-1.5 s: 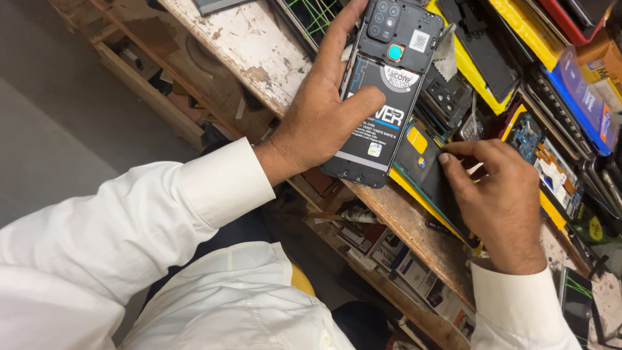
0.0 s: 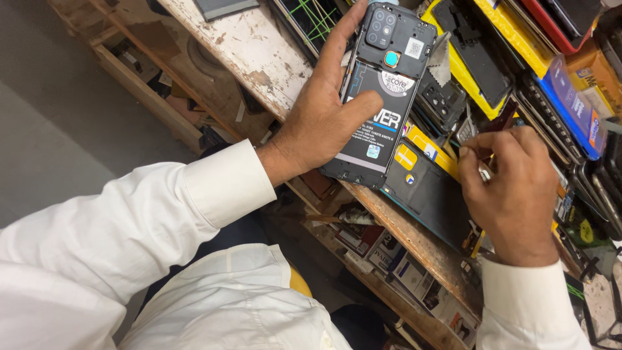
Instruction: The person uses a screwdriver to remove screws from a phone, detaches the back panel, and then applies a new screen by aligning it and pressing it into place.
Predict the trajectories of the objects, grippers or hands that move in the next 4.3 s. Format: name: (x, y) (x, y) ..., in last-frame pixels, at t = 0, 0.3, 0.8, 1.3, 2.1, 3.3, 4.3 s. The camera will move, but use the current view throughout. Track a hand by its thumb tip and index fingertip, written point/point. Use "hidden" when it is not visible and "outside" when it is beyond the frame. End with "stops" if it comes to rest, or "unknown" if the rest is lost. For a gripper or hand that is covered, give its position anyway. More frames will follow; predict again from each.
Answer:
black phone body with exposed battery and Meetoo screen film: (380, 95) (383, 97) (383, 100) (375, 112) (372, 139) stops
teal phone back panel with dark inside: (431, 196) (427, 194) (428, 192) (458, 193) (421, 183) stops
left hand: (372, 103)/(360, 11) (375, 102)/(361, 13) (376, 101)/(362, 4) (395, 107)/(408, 105) (407, 104)/(395, 130) (405, 107)/(394, 133) (418, 108)/(384, 139)
right hand: (464, 154)/(473, 154) (443, 173)/(453, 173) (437, 165)/(442, 157) (462, 160)/(463, 157) (427, 146)/(427, 141) (425, 137)/(429, 135) (430, 136)/(433, 137)

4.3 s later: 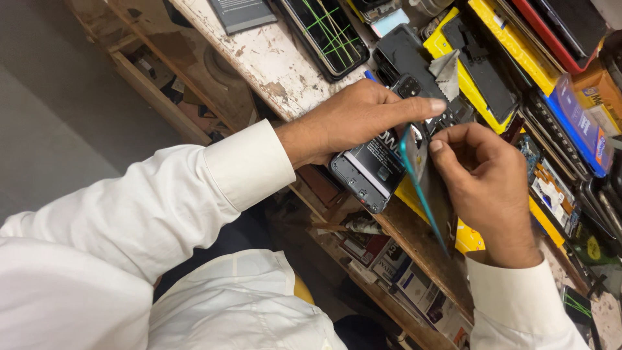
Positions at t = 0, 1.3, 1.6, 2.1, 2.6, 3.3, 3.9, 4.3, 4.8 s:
black phone body with exposed battery and Meetoo screen film: (383, 146) (394, 131) stops
teal phone back panel with dark inside: (428, 187) (442, 184) stops
left hand: (428, 115)/(394, 144) (438, 155)/(425, 133) (438, 152)/(429, 137) (437, 153)/(428, 136) (438, 158)/(426, 137) (438, 155)/(426, 141) (439, 153)/(427, 139) (438, 152)/(425, 139) (437, 150)/(423, 134)
right hand: (438, 143)/(440, 144) (446, 147)/(446, 147) (468, 165)/(464, 154) (455, 172)/(457, 160) (446, 170)/(458, 157) (445, 172)/(448, 153) (448, 173)/(445, 155) stops

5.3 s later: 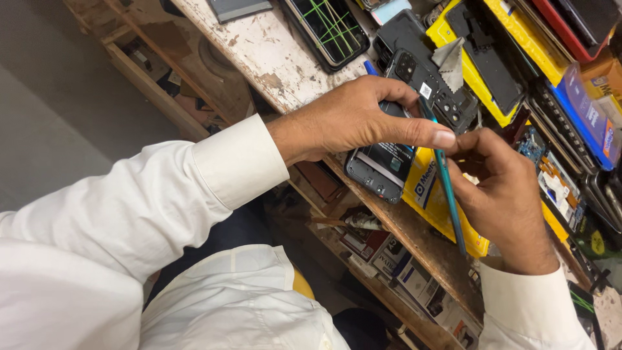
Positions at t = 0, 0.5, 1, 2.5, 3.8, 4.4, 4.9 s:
black phone body with exposed battery and Meetoo screen film: (394, 122) (394, 122) (395, 123) (397, 115) (426, 215) (424, 207) (421, 204)
teal phone back panel with dark inside: (445, 177) (446, 177) (447, 175) (449, 166) (446, 272) (447, 272) (475, 269)
left hand: (439, 145)/(426, 126) (441, 146)/(427, 129) (442, 145)/(428, 129) (443, 117)/(431, 110) (442, 214)/(451, 185) (432, 214)/(450, 181) (431, 201)/(456, 134)
right hand: (442, 163)/(451, 154) (444, 158)/(452, 144) (444, 156)/(438, 147) (461, 170)/(454, 157) (496, 317)/(436, 275) (490, 309)/(432, 263) (520, 325)/(467, 262)

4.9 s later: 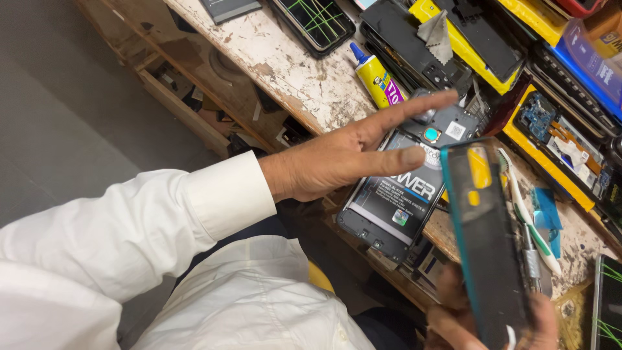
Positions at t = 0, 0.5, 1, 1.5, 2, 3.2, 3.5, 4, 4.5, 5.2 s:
black phone body with exposed battery and Meetoo screen film: (409, 178) (400, 154) (395, 149) (379, 140) (426, 110) (448, 106) (449, 113) (449, 104) (449, 102) (467, 134)
teal phone back panel with dark inside: (486, 245) (539, 231) (534, 219) (513, 205) (502, 184) (443, 196) (445, 209) (439, 201) (438, 200) (444, 230)
small white tape strip: (510, 336) (539, 318) (536, 302) (505, 281) (483, 249) (441, 230) (445, 223) (438, 210) (467, 244) (512, 297)
left hand: (412, 171)/(440, 104) (398, 144)/(413, 118) (398, 173)/(417, 110) (354, 81)/(415, 112) (409, 98)/(430, 78) (437, 92)/(446, 68) (434, 106)/(429, 71) (432, 98)/(424, 55) (431, 97)/(423, 49) (451, 122)/(454, 78)
right hand: (541, 300)/(476, 239) (585, 293)/(539, 226) (578, 283)/(533, 220) (566, 267)/(523, 216) (548, 246)/(512, 202) (498, 217)/(454, 175) (504, 207)/(450, 165) (477, 225)/(431, 228) (464, 254)/(450, 255) (507, 202)/(442, 163)

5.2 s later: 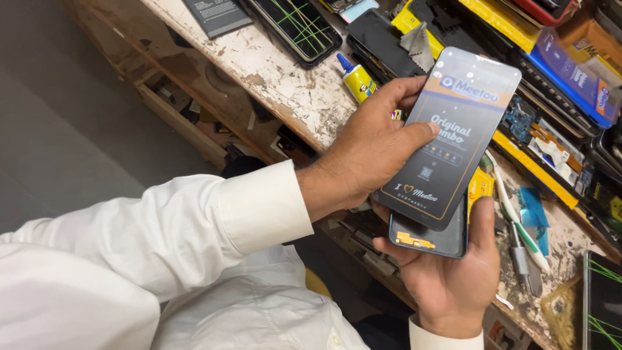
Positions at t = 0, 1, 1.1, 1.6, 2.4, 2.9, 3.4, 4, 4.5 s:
black phone body with exposed battery and Meetoo screen film: (449, 138) (455, 158) (459, 157) (473, 168) (477, 168) (474, 173) (469, 169) (460, 171) (459, 169)
teal phone back panel with dark inside: (434, 231) (477, 199) (478, 197) (491, 196) (489, 193) (495, 187) (502, 182) (499, 180) (494, 184)
left hand: (432, 127)/(434, 87) (447, 144)/(451, 94) (452, 144)/(457, 92) (473, 158)/(486, 105) (467, 163)/(485, 111) (458, 171)/(476, 114) (451, 159)/(460, 113) (451, 164)/(457, 114) (448, 164)/(457, 112)
right hand: (493, 202)/(428, 166) (504, 209)/(471, 166) (501, 210)/(469, 164) (495, 206)/(468, 162) (486, 203)/(465, 157) (473, 199)/(470, 158) (492, 205)/(483, 156) (492, 196)/(495, 159) (506, 188)/(486, 161)

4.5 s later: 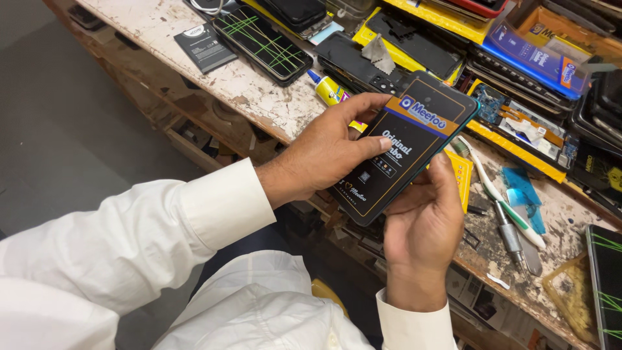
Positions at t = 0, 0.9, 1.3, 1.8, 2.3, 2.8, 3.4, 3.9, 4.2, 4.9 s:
black phone body with exposed battery and Meetoo screen film: (401, 148) (401, 144) (403, 142) (355, 78) (347, 128) (353, 148) (353, 150) (358, 152) (352, 149) (352, 139)
teal phone back panel with dark inside: (433, 157) (432, 157) (429, 159) (394, 170) (380, 222) (365, 224) (369, 229) (372, 232) (368, 228) (368, 219)
left hand: (388, 144)/(394, 100) (384, 143)/(393, 94) (385, 140)/(399, 91) (347, 72)/(360, 51) (345, 104)/(358, 129) (357, 155)/(368, 159) (361, 184)/(365, 155) (364, 198)/(366, 158) (354, 178)/(364, 154) (356, 157)/(368, 145)
right hand: (443, 158)/(424, 137) (424, 163)/(418, 133) (427, 165)/(419, 137) (429, 177)/(422, 159) (410, 202)/(388, 186) (395, 200)/(367, 194) (401, 197)/(371, 202) (401, 199)/(369, 211) (398, 201)/(369, 207) (407, 207)/(359, 203)

